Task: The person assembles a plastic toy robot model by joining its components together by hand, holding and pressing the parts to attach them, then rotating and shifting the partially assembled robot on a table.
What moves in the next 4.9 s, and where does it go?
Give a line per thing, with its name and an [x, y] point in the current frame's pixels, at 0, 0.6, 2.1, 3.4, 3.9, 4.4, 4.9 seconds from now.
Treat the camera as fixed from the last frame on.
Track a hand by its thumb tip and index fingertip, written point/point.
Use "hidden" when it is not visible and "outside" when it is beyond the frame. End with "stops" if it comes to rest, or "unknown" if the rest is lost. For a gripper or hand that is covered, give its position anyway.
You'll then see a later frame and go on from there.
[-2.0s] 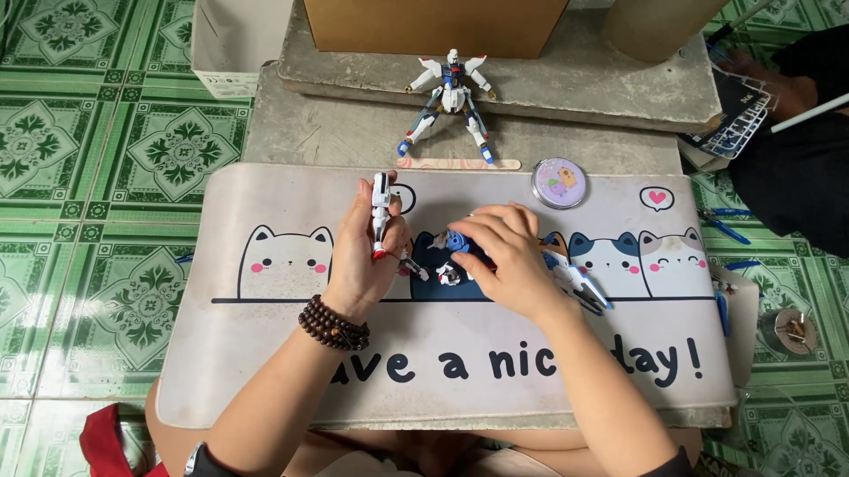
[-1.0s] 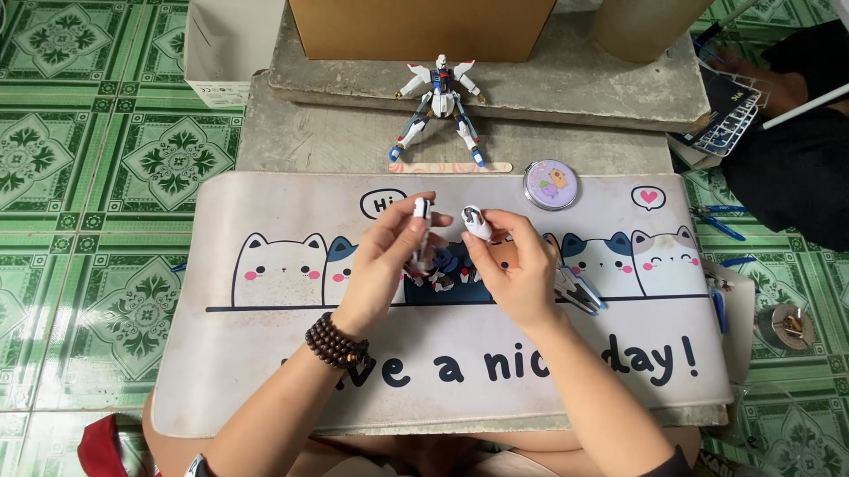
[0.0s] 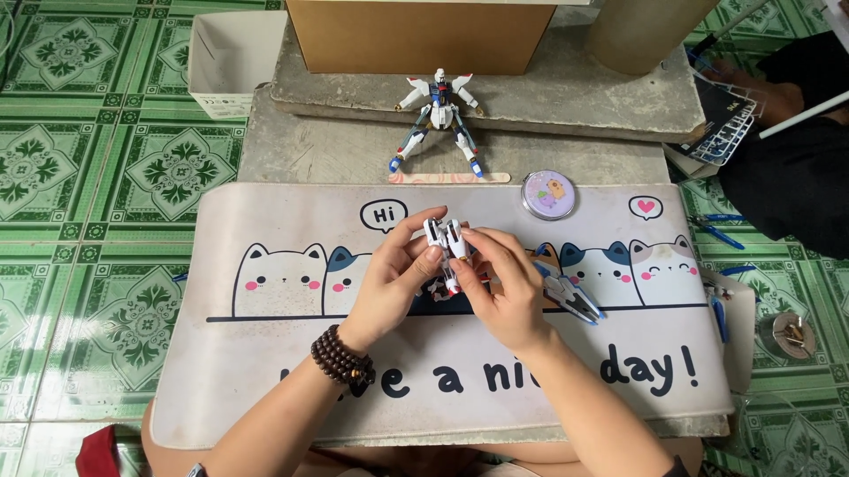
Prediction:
white robot leg with red foot: [439, 249] [442, 256] [441, 263] [443, 269] [441, 270] [441, 261] [442, 261]
left hand: [435, 249]/[443, 213] [434, 247]/[444, 211] [438, 258]/[445, 217] [433, 255]/[446, 219] [432, 256]/[450, 218] [432, 257]/[460, 220] [439, 262]/[459, 221]
right hand: [459, 253]/[472, 229] [451, 256]/[462, 229] [450, 271]/[466, 242] [450, 265]/[463, 238] [449, 271]/[462, 243] [461, 274]/[489, 242] [462, 271]/[486, 244]

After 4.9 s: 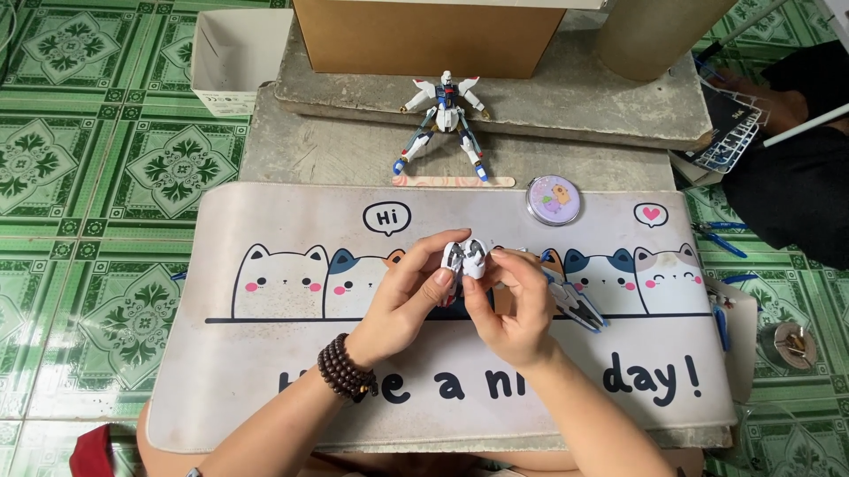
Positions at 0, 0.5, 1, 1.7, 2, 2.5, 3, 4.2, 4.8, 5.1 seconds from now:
white robot leg with red foot: [451, 268] [414, 240] [401, 239] [367, 214] [380, 220] [391, 219] [356, 208] [369, 214] [379, 210] [380, 214]
white robot limb with yellow accent: [474, 260] [497, 224] [471, 249] stops
small white armor piece: hidden hidden hidden hidden hidden hidden hidden [504, 260] [504, 260] [486, 262]
left hand: [448, 270]/[468, 228] [406, 232]/[429, 209] [383, 223]/[413, 208] [357, 205]/[372, 187] [367, 208]/[387, 194] [380, 212]/[399, 197] [347, 207]/[359, 184] [362, 209]/[375, 185] [370, 213]/[385, 187] [372, 219]/[389, 188]
right hand: [470, 278]/[495, 251] [500, 232]/[510, 216] [517, 227]/[514, 229] [461, 268]/[463, 268] [492, 232]/[489, 231] [453, 265]/[449, 254] [446, 294]/[431, 265] unknown

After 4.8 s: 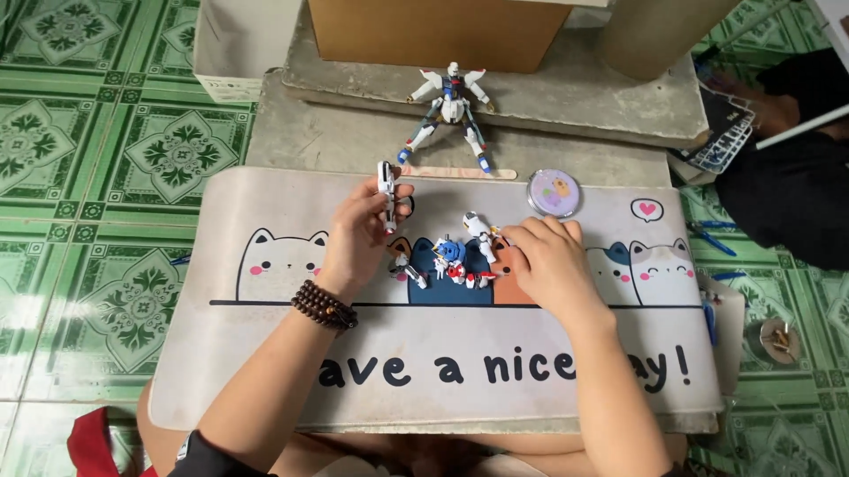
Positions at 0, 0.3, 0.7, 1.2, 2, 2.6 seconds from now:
white robot leg with red foot: [387, 195] [389, 198] [411, 208] [446, 233] [453, 233] [456, 237]
small white armor piece: [496, 232] [499, 242] [484, 242] [489, 234] [477, 221] [472, 219]
left hand: [379, 197]/[393, 172] [382, 202]/[397, 173] [404, 206]/[412, 185] [444, 234]/[445, 216] [459, 245]/[456, 221] [462, 248]/[459, 222]
right hand: [510, 246]/[503, 234] [499, 245]/[493, 236] [482, 241]/[480, 232] [486, 234]/[484, 221] [477, 231]/[474, 233] [472, 231]/[472, 230]

